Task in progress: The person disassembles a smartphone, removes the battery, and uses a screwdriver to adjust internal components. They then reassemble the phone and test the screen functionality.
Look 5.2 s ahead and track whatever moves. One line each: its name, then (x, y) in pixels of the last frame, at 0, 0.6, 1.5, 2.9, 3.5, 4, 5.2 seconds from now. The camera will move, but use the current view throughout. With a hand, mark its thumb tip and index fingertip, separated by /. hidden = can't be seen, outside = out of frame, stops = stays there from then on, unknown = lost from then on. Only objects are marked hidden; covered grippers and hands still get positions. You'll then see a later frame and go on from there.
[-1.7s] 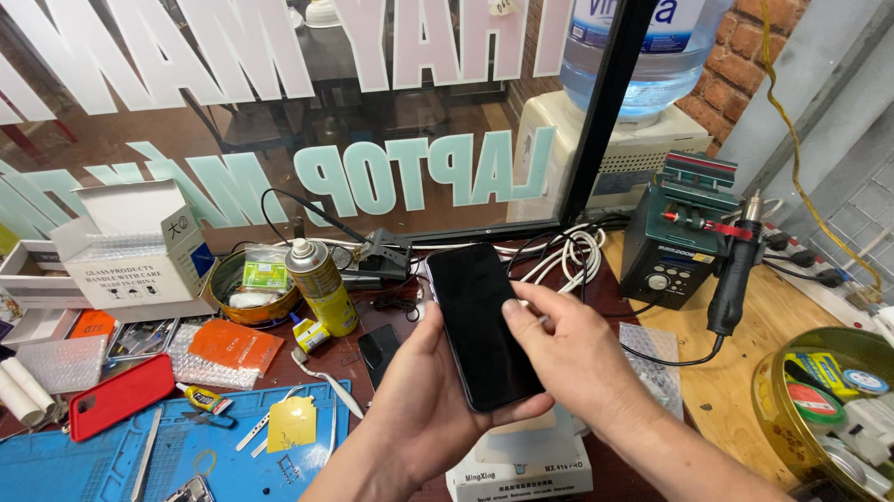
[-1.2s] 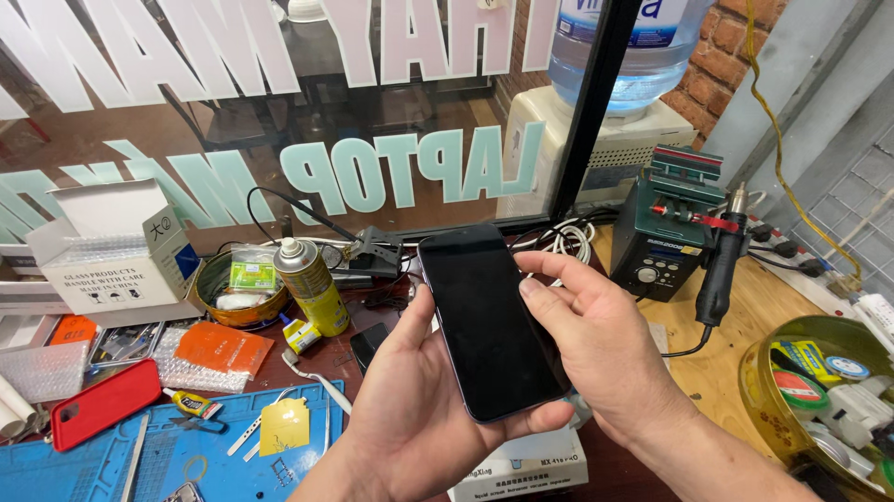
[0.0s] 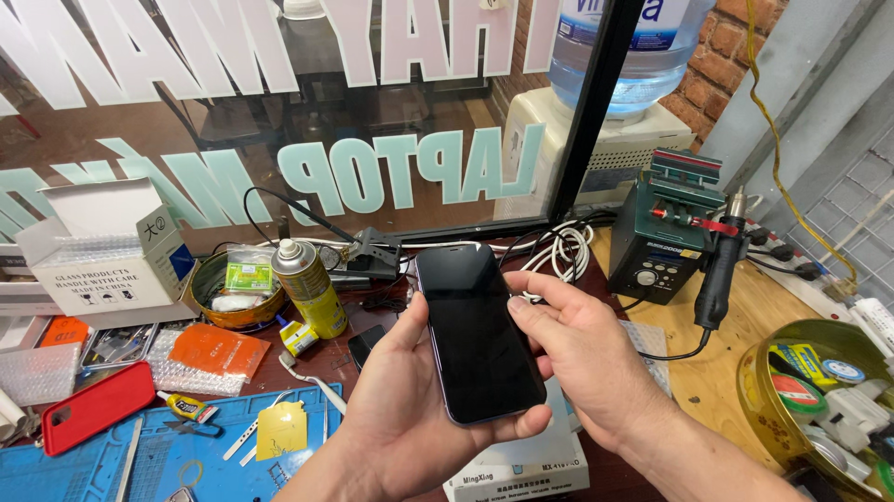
purple-edged smartphone with black screen: (481, 333) (475, 339) (481, 346) (479, 319) (477, 321) (478, 324) (473, 298)
left hand: (422, 290)/(505, 299) (420, 296)/(505, 300) (431, 301)/(513, 316) (435, 278)/(510, 292) (430, 284)/(506, 299) (431, 284)/(505, 299) (436, 268)/(500, 268)
right hand: (516, 302)/(495, 286) (509, 309)/(490, 295) (512, 336)/(492, 308) (512, 316)/(494, 289) (509, 322)/(492, 291) (510, 322)/(493, 291) (465, 361)/(506, 247)

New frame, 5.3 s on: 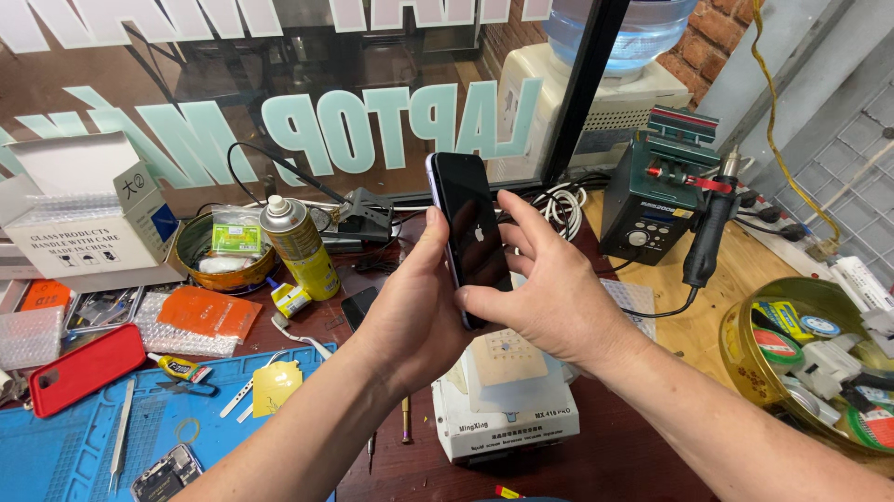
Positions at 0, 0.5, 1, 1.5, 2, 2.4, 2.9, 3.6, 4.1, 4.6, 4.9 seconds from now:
purple-edged smartphone with black screen: (469, 241) (467, 262) (459, 279) (451, 271) (467, 258) (468, 261) (486, 290) (496, 329) (495, 335) (502, 333) (496, 328)
left hand: (431, 211)/(495, 212) (446, 244)/(473, 244) (469, 281)/(460, 257) (467, 263)/(457, 246) (425, 234)/(469, 238) (434, 243)/(474, 235) (434, 258)/(453, 269) (449, 337)/(447, 336) (446, 346)/(443, 347) (420, 299)/(413, 306) (428, 296)/(418, 299)
right hand: (466, 300)/(505, 193) (509, 260)/(476, 224) (486, 258)/(460, 248) (452, 300)/(458, 221) (461, 301)/(489, 209) (458, 319)/(492, 213) (503, 350)/(513, 242) (540, 362)/(507, 281) (540, 365)/(504, 291) (545, 327)/(537, 277) (559, 322)/(551, 282)

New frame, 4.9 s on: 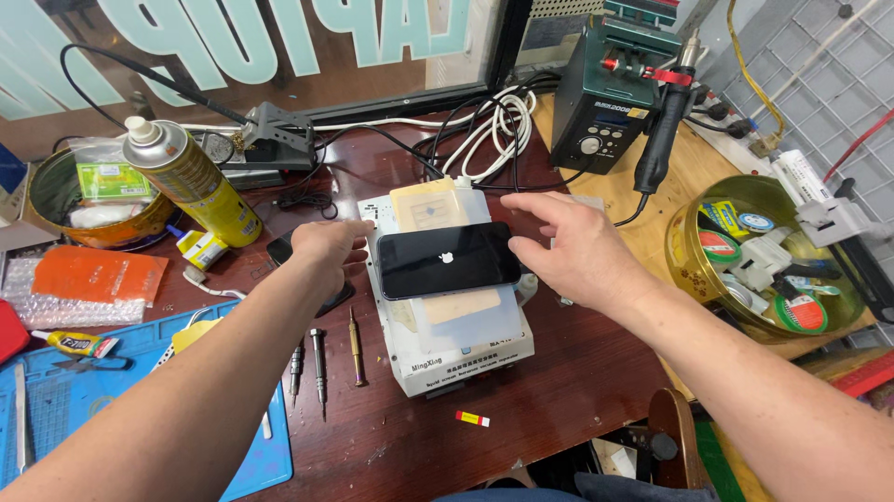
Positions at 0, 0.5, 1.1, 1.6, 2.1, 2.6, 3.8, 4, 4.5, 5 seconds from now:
small metal shield bracket: hidden hidden (432, 200) (442, 270) (464, 293) (460, 282) (434, 282) (428, 287) (422, 320) (505, 289)
left hand: (371, 226)/(361, 231) (365, 227)/(361, 230) (397, 212)/(405, 200) (448, 294)/(454, 309) (450, 311)/(444, 322) (444, 299)/(450, 271) (429, 299)/(420, 267) (420, 306)/(412, 278) (412, 339)/(406, 315) (407, 323)/(354, 209)
right hand: (516, 243)/(505, 200) (507, 231)/(498, 193) (463, 193)/(444, 181) (469, 283)/(461, 259) (485, 302)/(456, 275) (481, 303)/(472, 273) (452, 300)/(450, 275) (440, 309)/(442, 281) (432, 341)/(433, 318) (520, 305)/(521, 281)

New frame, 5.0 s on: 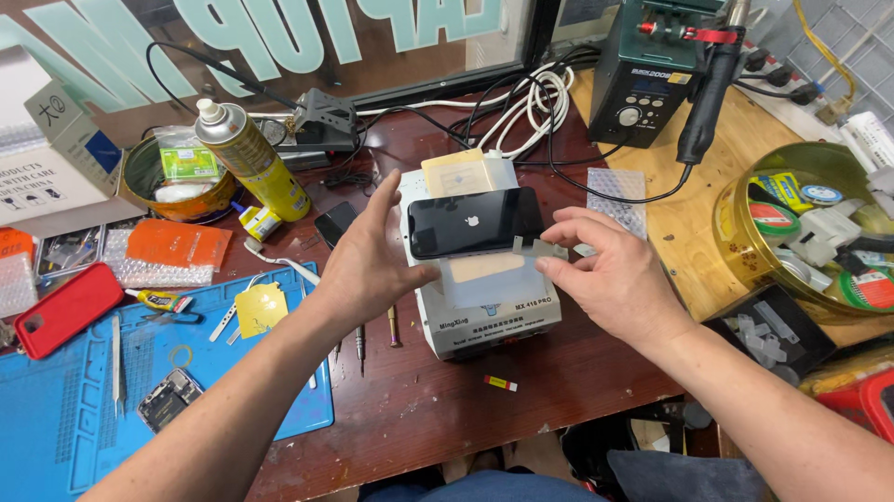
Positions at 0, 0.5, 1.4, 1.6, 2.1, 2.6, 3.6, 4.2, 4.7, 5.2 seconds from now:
small metal shield bracket: (532, 250) (526, 266) (528, 230) (530, 223) (535, 221) (491, 251) (468, 215) (464, 213) (463, 214) hidden
left hand: (437, 279)/(392, 172) (437, 274)/(421, 169) (429, 266)/(432, 178) (433, 269)/(437, 186) (434, 256)/(432, 180) (433, 219)/(428, 171) (432, 181)/(428, 176) stops
right hand: (546, 264)/(548, 242) (537, 277)/(539, 256) (539, 250)/(540, 236) (543, 243)/(544, 231) (549, 244)/(553, 218) (503, 266)/(505, 239) (480, 231)/(487, 208) (474, 227)/(481, 204) (474, 227)/(479, 204) (478, 221)/(478, 214)

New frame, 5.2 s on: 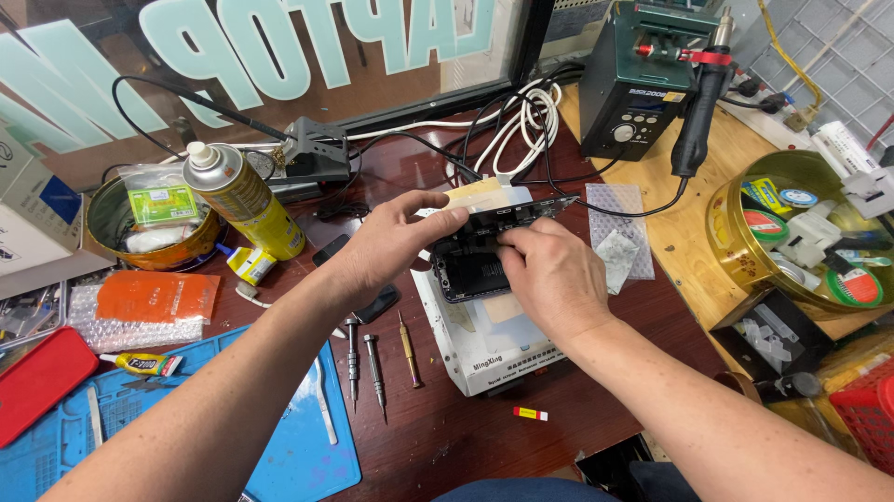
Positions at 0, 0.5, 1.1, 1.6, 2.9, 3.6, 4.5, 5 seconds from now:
left hand: (462, 215)/(445, 204) (461, 215)/(446, 205) (460, 213)/(445, 204) (461, 216)/(444, 205) (460, 219)/(441, 207) (468, 301)/(450, 215) (336, 319)/(334, 325) (321, 359)/(300, 362)
right hand: (506, 251)/(503, 244) (500, 251)/(500, 244) (504, 248)/(504, 241) (508, 260)/(506, 249) (548, 248)/(574, 274) (617, 200)/(602, 232) (542, 224)/(544, 230) (523, 238)/(524, 240)

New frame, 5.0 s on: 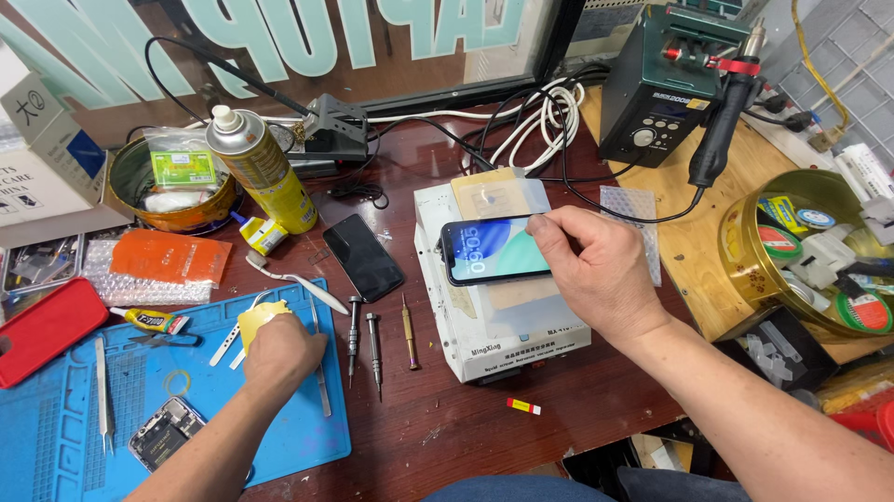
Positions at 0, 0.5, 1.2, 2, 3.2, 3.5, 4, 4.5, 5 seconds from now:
gold screwdriver with purple cap: (409, 332) (409, 332) (386, 268) (460, 188) (453, 149) (467, 136) (470, 136) (473, 136) (524, 127)
left hand: (320, 335)/(299, 336) (393, 328)/(381, 330) (385, 262)/(374, 275) (414, 231)/(423, 238) (413, 221)/(417, 223) (415, 222)/(418, 226) (418, 227)/(420, 230) (419, 227)/(421, 229) (463, 183)/(455, 168)
right hand: (533, 224)/(534, 228) (540, 236)/(541, 240) (446, 273)/(438, 244) (453, 192)/(457, 169) (449, 153)/(452, 126) (466, 138)/(468, 109) (468, 134)/(474, 107) (470, 140)/(474, 110) (526, 120)/(536, 94)

